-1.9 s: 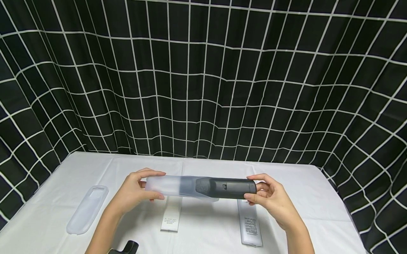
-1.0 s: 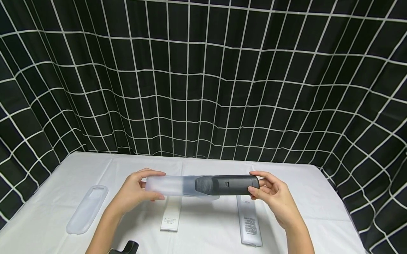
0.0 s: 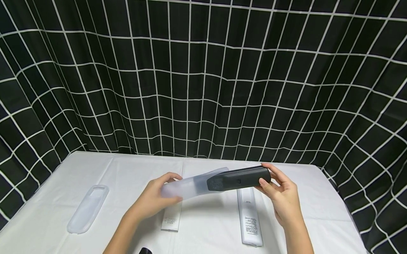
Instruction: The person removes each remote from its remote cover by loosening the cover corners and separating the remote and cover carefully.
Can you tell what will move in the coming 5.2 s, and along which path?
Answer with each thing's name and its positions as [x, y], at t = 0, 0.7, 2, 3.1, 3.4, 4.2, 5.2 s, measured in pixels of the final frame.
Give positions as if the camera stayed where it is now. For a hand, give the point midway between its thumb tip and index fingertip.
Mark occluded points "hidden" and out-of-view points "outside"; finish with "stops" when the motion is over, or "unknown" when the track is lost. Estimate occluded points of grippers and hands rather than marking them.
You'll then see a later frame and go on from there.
black remote control: [234, 180] [228, 182] [233, 168] [241, 170] [240, 171] [244, 170] [251, 169]
long translucent remote cover: [193, 186] [193, 190] [197, 198] [198, 205] [201, 208] [197, 209] [194, 206]
left hand: [193, 183] [201, 185] [208, 186] [208, 193] [210, 192] [208, 192] [204, 190]
right hand: [262, 167] [255, 169] [252, 162] [262, 162] [260, 162] [268, 160] [273, 159]

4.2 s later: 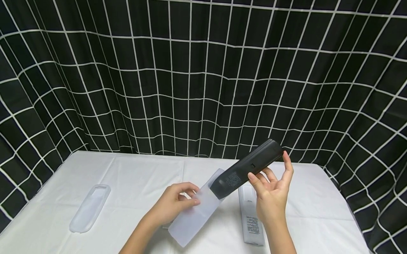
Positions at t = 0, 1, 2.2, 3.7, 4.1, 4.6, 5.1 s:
black remote control: [245, 169] [252, 168] [235, 180] [214, 203] [211, 207] [209, 211] [210, 212]
long translucent remote cover: [198, 208] [195, 205] [184, 191] [161, 192] [151, 197] [142, 201] [135, 207]
left hand: [209, 191] [206, 189] [192, 177] [171, 178] [162, 183] [154, 187] [148, 192]
right hand: [269, 160] [275, 158] [256, 163] [232, 177] [228, 181] [226, 184] [226, 187]

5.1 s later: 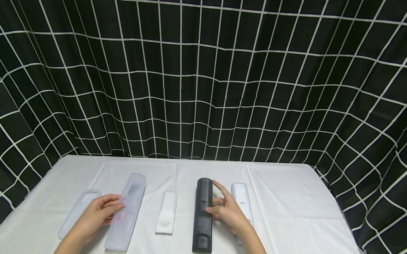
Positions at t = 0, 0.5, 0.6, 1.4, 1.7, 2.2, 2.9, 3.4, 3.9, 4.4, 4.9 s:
long translucent remote cover: [127, 212] [119, 215] [118, 215] [114, 215] [114, 215] stops
left hand: [141, 195] [135, 198] [134, 198] [129, 197] [128, 197] [128, 196] [128, 194] [134, 191] [149, 186] [167, 181] [189, 181]
right hand: [219, 189] [216, 190] [216, 191] [215, 191] [215, 192] [216, 195] [221, 190] [224, 187] [230, 184] [237, 181] [243, 179]

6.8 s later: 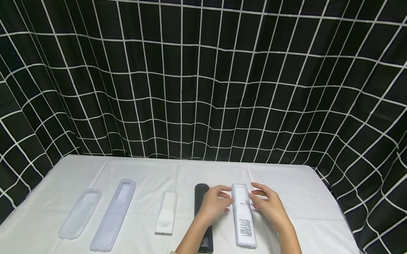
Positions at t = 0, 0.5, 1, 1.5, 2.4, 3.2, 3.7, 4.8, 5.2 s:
left hand: [239, 189] [242, 193] [242, 198] [242, 197] [243, 190] [246, 184] [247, 181] [247, 178] [247, 176]
right hand: [255, 184] [253, 188] [251, 192] [252, 192] [254, 182] [257, 178] [258, 177] [258, 172] [258, 171]

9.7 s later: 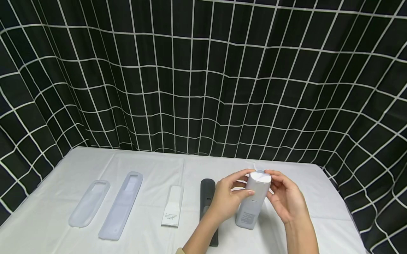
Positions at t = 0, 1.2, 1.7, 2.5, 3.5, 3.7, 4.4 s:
right hand: [272, 169] [267, 168] [264, 167] [265, 167] [264, 169] [264, 171] [263, 175]

